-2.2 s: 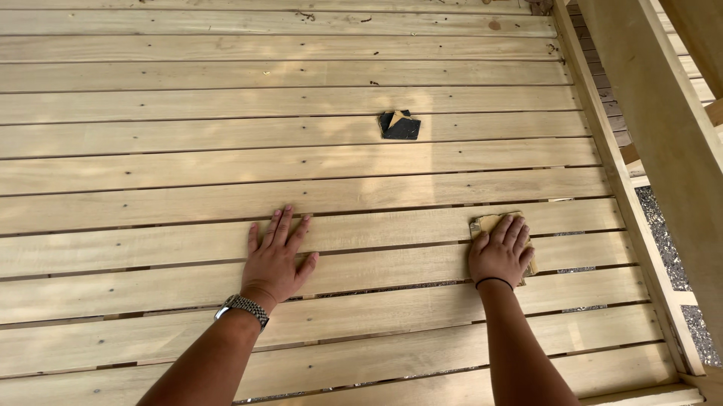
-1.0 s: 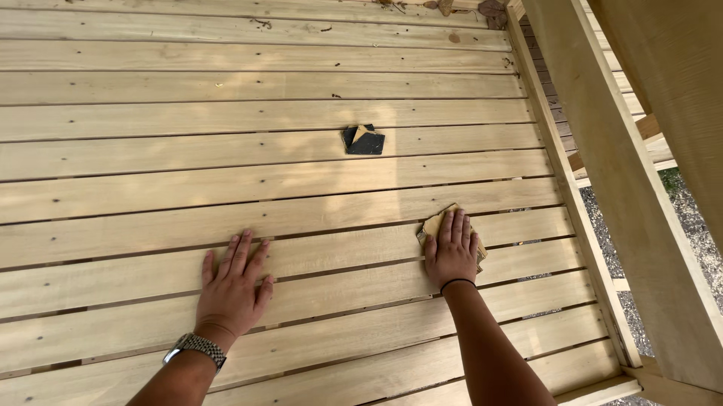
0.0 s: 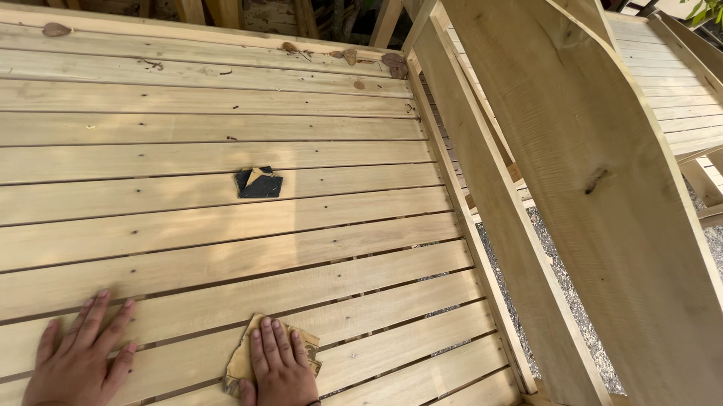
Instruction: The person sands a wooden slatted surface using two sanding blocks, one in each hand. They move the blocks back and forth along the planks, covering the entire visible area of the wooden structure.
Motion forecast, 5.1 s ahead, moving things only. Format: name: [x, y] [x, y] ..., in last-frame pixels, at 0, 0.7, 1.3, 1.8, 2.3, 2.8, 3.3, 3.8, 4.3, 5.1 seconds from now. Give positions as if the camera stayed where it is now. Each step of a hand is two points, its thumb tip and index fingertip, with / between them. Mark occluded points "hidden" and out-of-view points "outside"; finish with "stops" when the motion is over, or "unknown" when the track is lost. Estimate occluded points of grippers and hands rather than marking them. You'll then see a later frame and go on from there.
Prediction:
tan folded sandpaper: [271, 356] [358, 321] [415, 292] [312, 308] [329, 283] [411, 283] [460, 309] [430, 330] [418, 355] [413, 389]
left hand: [144, 336]/[139, 291] [246, 321]/[216, 279] [243, 322]/[215, 280] [239, 319]/[214, 280] [240, 323]/[214, 283] [241, 325]/[217, 283] [238, 321]/[214, 280] stops
right hand: [254, 364]/[272, 317] [342, 333]/[355, 293] [397, 300]/[413, 270] [306, 319]/[311, 283] [322, 291]/[338, 256] [387, 292]/[404, 264] [434, 308]/[455, 283] [408, 340]/[424, 305] [400, 365]/[423, 330] [405, 370]/[445, 365]

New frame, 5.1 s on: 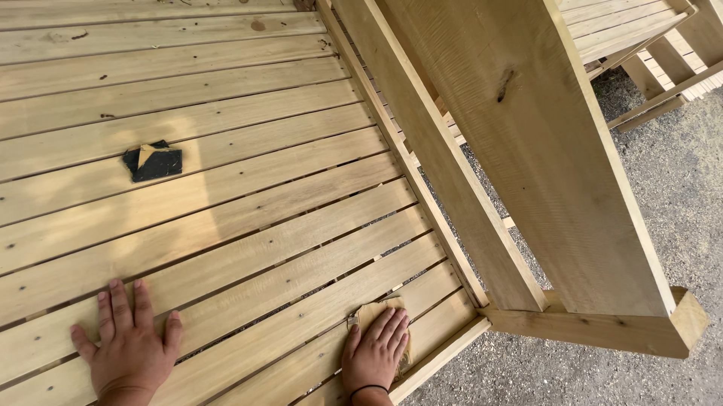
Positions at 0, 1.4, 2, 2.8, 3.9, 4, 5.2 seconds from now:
tan folded sandpaper: [378, 329] [368, 337] [364, 342] [395, 308] [424, 302] [411, 310] [310, 290]
left hand: [176, 309]/[136, 275] [239, 336]/[234, 282] [236, 324]/[233, 272] [418, 335]/[426, 299] [437, 329]/[449, 304] [427, 337]/[440, 312] [338, 314]/[347, 280]
right hand: [369, 314]/[406, 301] [353, 316]/[394, 313] [350, 322]/[393, 323] [469, 311]/[481, 316] [485, 325]/[523, 324] [482, 319]/[517, 316] [422, 332]/[459, 327]

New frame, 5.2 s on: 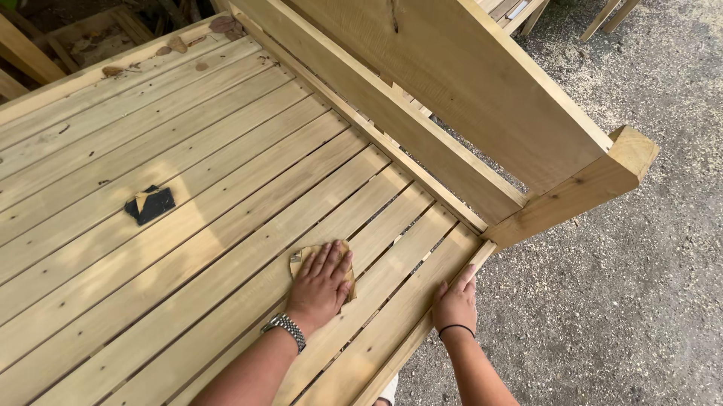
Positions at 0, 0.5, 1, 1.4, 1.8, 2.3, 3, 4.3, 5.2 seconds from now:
tan folded sandpaper: [322, 272] [280, 314] [204, 345] [175, 344] [241, 330] [247, 260] [190, 295] [215, 273] [302, 157]
left hand: [354, 284]/[353, 253] [319, 329]/[313, 292] [251, 338]/[229, 309] [209, 329]/[179, 308] [270, 320]/[240, 293] [273, 246]/[238, 229] [215, 269]/[175, 268] [195, 305]/[149, 298] [194, 310]/[147, 310]
right hand: [443, 278]/[476, 263] [447, 278]/[480, 262] [451, 275]/[483, 258] [377, 290]/[401, 255] [347, 274]/[361, 236] [346, 244]/[352, 205] [347, 229]/[348, 189] [211, 289]/[209, 258] [283, 169]/[282, 145]

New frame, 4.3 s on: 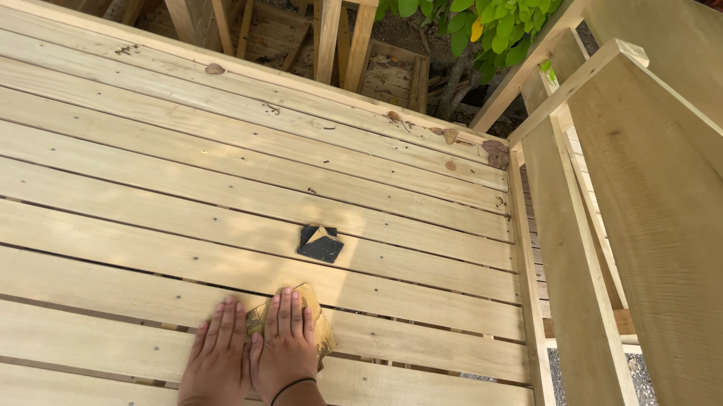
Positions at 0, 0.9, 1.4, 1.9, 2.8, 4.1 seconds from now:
tan folded sandpaper: [294, 325] [449, 306] [358, 275] [358, 251] [358, 232] [341, 224]
left hand: [258, 345]/[241, 304] [251, 340]/[229, 300] [295, 275]/[279, 240] [294, 277]/[280, 240] [313, 252]/[299, 214] [309, 254]/[294, 214]
right hand: [278, 338]/[302, 304] [424, 298]/[443, 275] [343, 284]/[354, 255] [345, 248]/[367, 227] [345, 234]/[364, 211] [337, 221]/[358, 200]

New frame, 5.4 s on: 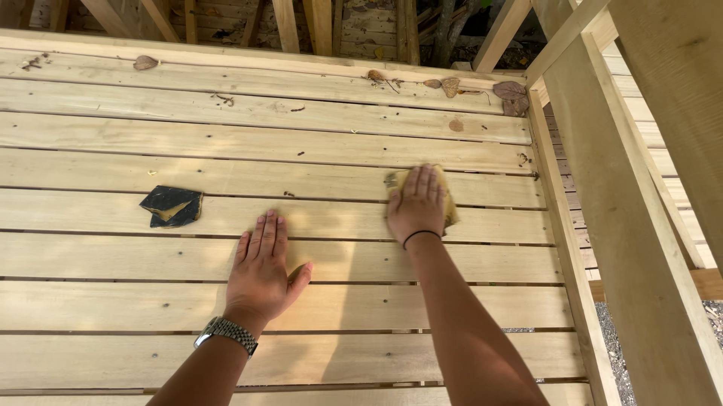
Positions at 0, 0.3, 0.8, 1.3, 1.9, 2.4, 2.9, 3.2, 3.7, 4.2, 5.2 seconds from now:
tan folded sandpaper: [420, 198] [507, 223] [378, 231] [398, 262] [460, 291] [494, 303] [333, 301] [471, 319] [363, 313] [293, 325] [375, 306]
black folded sandpaper: [172, 206] [172, 206] [172, 206] [172, 206] [172, 206] [172, 206] [171, 201] [179, 201] [183, 210] [159, 262] [194, 306]
left hand: [309, 262]/[277, 219] [309, 260]/[278, 218] [311, 258]/[280, 216] [311, 257]/[280, 215] [308, 250]/[278, 214] [303, 251]/[287, 214] [202, 216]/[179, 175] [208, 221]/[182, 185] [196, 204]/[190, 188] [171, 262]/[177, 242] [251, 333]/[234, 280]
right hand: [403, 190]/[423, 169] [474, 209]/[493, 186] [361, 239]/[377, 207] [384, 262]/[408, 234] [436, 279]/[464, 253] [464, 286]/[497, 263] [312, 311]/[335, 274] [440, 293]/[479, 275] [339, 313]/[364, 278] [273, 338]/[291, 297] [347, 300]/[382, 271]

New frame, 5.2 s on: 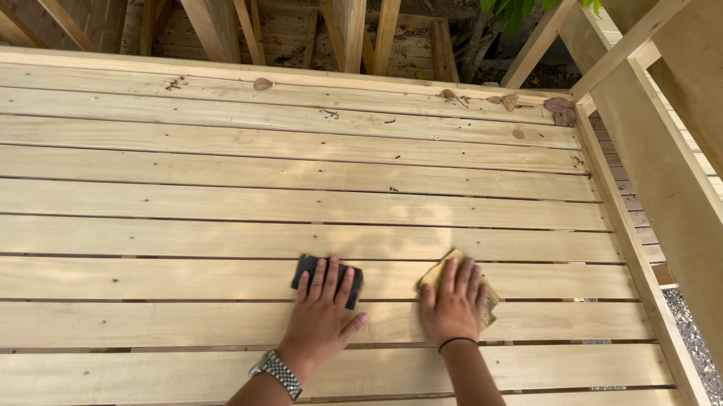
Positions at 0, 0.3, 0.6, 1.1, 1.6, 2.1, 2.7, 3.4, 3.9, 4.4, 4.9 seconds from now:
tan folded sandpaper: [458, 289] [494, 287] [386, 287] [385, 285] [393, 281] [439, 282] [414, 294] [375, 311] [369, 306] [365, 314] [410, 319]
black folded sandpaper: [328, 281] [274, 284] [310, 284] [278, 283] [293, 278] [275, 276] [285, 283] [289, 287] [301, 296] [290, 301] [236, 298]
left hand: [363, 308]/[345, 263] [316, 308]/[299, 267] [337, 306]/[322, 268] [307, 306]/[287, 267] [320, 303]/[307, 262] [298, 294]/[294, 261] [311, 307]/[304, 274] [313, 314]/[305, 274] [322, 321]/[319, 282] [318, 324]/[310, 278] [286, 314]/[285, 283]
right hand: [432, 283]/[459, 259] [461, 281]/[482, 254] [372, 294]/[386, 261] [368, 289]/[388, 258] [377, 287]/[397, 256] [413, 279]/[437, 252] [394, 299]/[411, 269] [359, 321]/[370, 282] [348, 314]/[360, 277] [346, 319]/[365, 283] [387, 317]/[412, 286]

